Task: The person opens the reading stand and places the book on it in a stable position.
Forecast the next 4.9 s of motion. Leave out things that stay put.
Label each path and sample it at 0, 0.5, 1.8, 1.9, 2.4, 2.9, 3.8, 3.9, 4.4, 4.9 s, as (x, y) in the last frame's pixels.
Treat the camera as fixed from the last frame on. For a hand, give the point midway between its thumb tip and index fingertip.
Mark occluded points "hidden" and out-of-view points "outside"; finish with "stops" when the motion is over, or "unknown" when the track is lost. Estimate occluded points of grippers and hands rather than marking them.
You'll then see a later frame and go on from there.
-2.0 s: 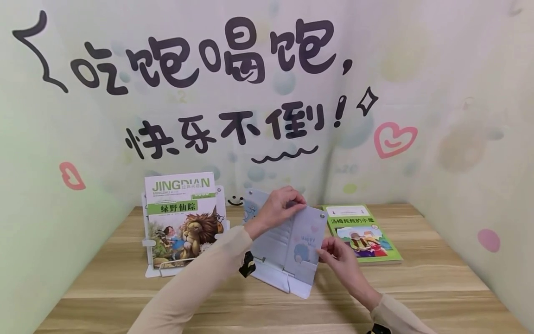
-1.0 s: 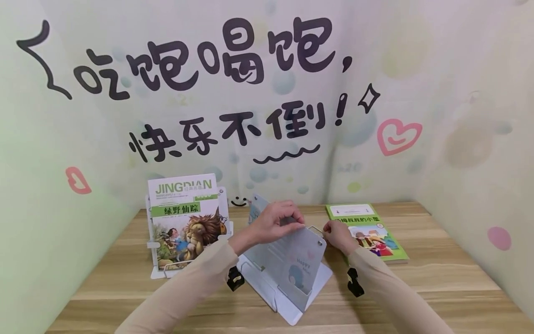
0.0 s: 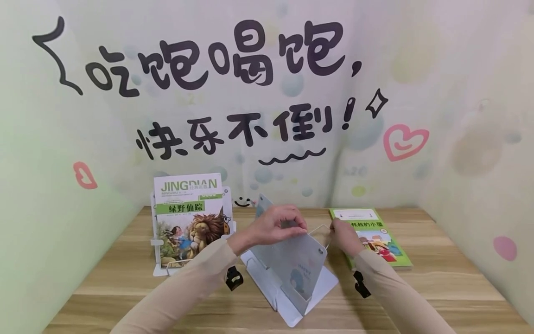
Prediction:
light blue metal reading stand: (286, 254) (284, 247) (278, 245) (278, 244) (281, 245) (281, 246) (283, 248) stops
left hand: (304, 232) (291, 217) (285, 215) (286, 215) (292, 216) (297, 217) (302, 220) (303, 220) stops
right hand: (331, 232) (338, 225) (306, 257) (306, 257) (308, 260) stops

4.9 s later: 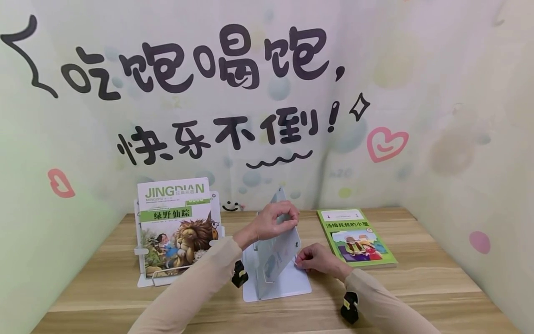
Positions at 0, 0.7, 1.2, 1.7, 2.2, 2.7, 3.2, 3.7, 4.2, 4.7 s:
light blue metal reading stand: (276, 251) (275, 251) (277, 245) (275, 246) (277, 240) (278, 230) (273, 224) (272, 222) (274, 222) (275, 228)
left hand: (295, 223) (297, 222) (274, 195) (270, 204) (259, 206) (244, 212) (238, 218) (237, 220) (239, 220) (287, 229)
right hand: (296, 264) (297, 264) (291, 278) (281, 275) (303, 257) (314, 229) (307, 216) (305, 212) (317, 214) (373, 231)

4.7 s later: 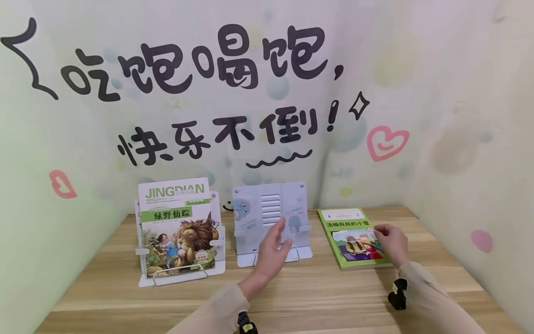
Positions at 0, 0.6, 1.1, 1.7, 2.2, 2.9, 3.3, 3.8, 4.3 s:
green children's book with two cartoon people: (355, 237) (355, 237) (355, 238) (357, 239) (359, 233) (332, 211) (298, 194) (274, 189) hidden
left hand: (286, 228) (323, 251) (336, 248) (340, 251) (338, 254) (305, 226) (269, 209) (246, 204) unknown
right hand: (373, 230) (379, 241) (380, 243) (380, 246) (379, 241) (354, 220) (324, 201) (300, 196) unknown

